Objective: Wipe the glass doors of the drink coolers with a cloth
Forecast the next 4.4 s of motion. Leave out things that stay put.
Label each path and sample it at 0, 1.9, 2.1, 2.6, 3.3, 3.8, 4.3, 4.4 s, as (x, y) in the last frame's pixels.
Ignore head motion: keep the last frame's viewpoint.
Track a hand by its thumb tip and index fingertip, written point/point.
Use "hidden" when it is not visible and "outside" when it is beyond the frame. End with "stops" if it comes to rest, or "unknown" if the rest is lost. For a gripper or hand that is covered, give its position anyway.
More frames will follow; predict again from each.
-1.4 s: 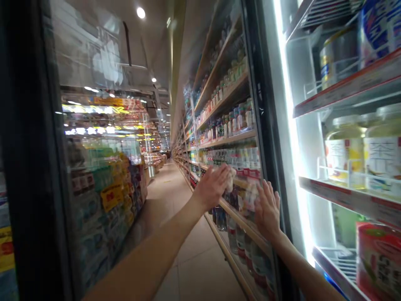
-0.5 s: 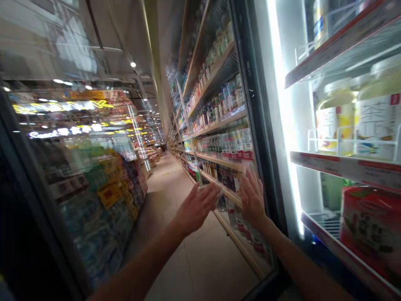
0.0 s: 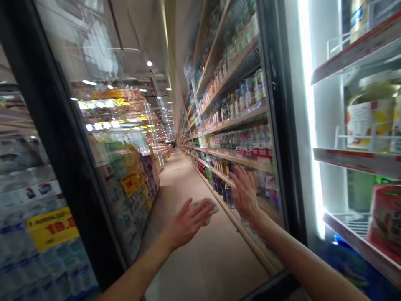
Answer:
small white cloth: (206, 209) (100, 113) (170, 142) (158, 118) (187, 104) (206, 99) (180, 82) (186, 84)
left hand: (201, 209)/(211, 200) (115, 127)/(105, 108) (157, 144)/(165, 130) (159, 129)/(162, 111) (185, 112)/(190, 97) (210, 110)/(214, 98) (190, 92)/(191, 77) (197, 94)/(198, 79)
right hand: (234, 186)/(230, 170) (190, 194)/(172, 177) (218, 139)/(215, 138) (225, 140)/(227, 121) (225, 139)/(229, 119) (226, 123)/(227, 105) (229, 110)/(226, 107) (237, 110)/(234, 102)

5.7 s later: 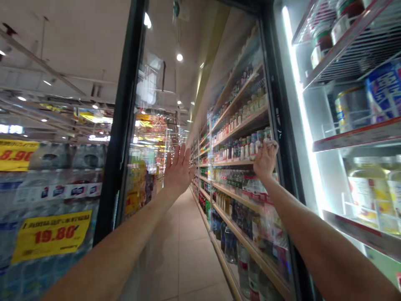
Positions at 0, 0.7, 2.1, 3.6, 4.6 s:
small white cloth: (268, 148) (256, 147) (243, 175) (233, 240) (177, 253)
left hand: (194, 166)/(189, 148) (194, 167)/(190, 150) (194, 205)/(190, 185) (190, 244)/(189, 224) outside/(137, 286)
right hand: (256, 151)/(254, 139) (245, 147)/(247, 139) (237, 179)/(238, 165) (232, 247)/(227, 232) (164, 270)/(148, 262)

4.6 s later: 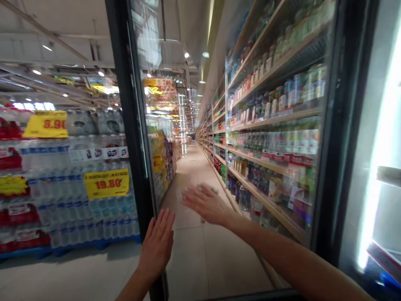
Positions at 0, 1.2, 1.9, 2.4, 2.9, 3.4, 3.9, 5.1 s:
small white cloth: (204, 197) (184, 184) (207, 157) (267, 159) (284, 179) (279, 190) (268, 188) (270, 136)
left hand: (169, 229)/(174, 215) (161, 202)/(156, 185) (190, 169)/(177, 150) (192, 171)/(181, 153) (196, 186)/(189, 171) (205, 198)/(205, 185) (207, 199)/(206, 185) (206, 207)/(205, 192)
right hand: (194, 207)/(180, 201) (174, 185)/(160, 178) (212, 160)/(202, 147) (259, 163)/(261, 147) (269, 184)/(280, 170) (269, 199)/(277, 186) (265, 193)/(270, 180) (270, 144)/(277, 124)

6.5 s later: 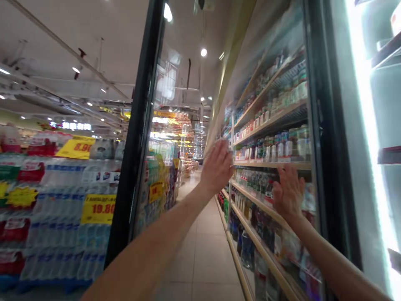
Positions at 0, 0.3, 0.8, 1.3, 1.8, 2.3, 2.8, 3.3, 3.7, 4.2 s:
small white cloth: (222, 150) (190, 129) (215, 138) (217, 144) (190, 121) (216, 138) (234, 173) (176, 139) (165, 147) (203, 179)
left hand: (227, 163)/(230, 151) (203, 139)/(198, 120) (214, 145)/(217, 133) (218, 150)/(223, 136) (206, 140)/(209, 127) (220, 151)/(223, 139) (224, 173)/(237, 167) (186, 160)/(189, 146) (175, 168)/(179, 153) (197, 186)/(208, 176)
right hand: (276, 184)/(279, 167) (277, 182)/(281, 165) (277, 183)/(280, 166) (277, 183)/(279, 166) (277, 183)/(279, 167) (265, 176)/(266, 160) stops

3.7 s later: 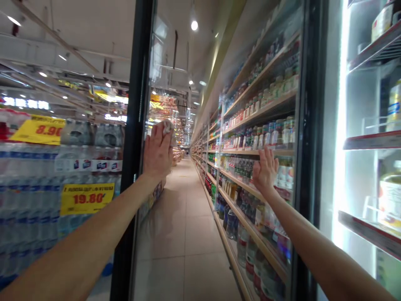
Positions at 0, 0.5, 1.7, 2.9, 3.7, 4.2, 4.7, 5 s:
small white cloth: (166, 131) (204, 164) (251, 144) (261, 151) (275, 172) (269, 167) (256, 170) (290, 181)
left hand: (177, 153)/(181, 138) (199, 170)/(209, 161) (188, 178)/(180, 156) (192, 181)/(181, 157) unknown
right hand: (257, 163)/(259, 149) (257, 162)/(260, 149) (244, 153)/(242, 140) (253, 160)/(259, 145) (261, 175)/(268, 161) (259, 171)/(266, 157) (251, 180)/(254, 165) (274, 184)/(282, 172)

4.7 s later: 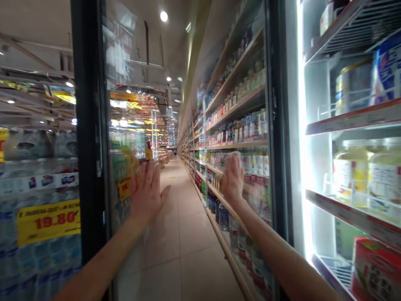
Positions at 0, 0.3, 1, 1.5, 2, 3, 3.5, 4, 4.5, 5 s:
small white cloth: (232, 164) (264, 170) (219, 185) (228, 192) (251, 198) (229, 199) (212, 209) (204, 220) (227, 208) (265, 195)
left hand: (170, 186)/(159, 165) (181, 202)/(175, 184) (181, 202)/(175, 184) (180, 214)/(178, 199) (180, 218)/(178, 203) (181, 221)/(178, 206) (182, 221)/(178, 207) (181, 227)/(178, 212) (181, 231)/(178, 216) (182, 231)/(179, 217)
right hand: (229, 174)/(230, 159) (250, 175)/(257, 162) (220, 197)/(214, 185) (226, 202)/(223, 190) (240, 202)/(243, 190) (225, 209)/(225, 195) (215, 222)/(209, 209) (210, 231)/(199, 221) (225, 221)/(220, 212) (254, 202)/(257, 189)

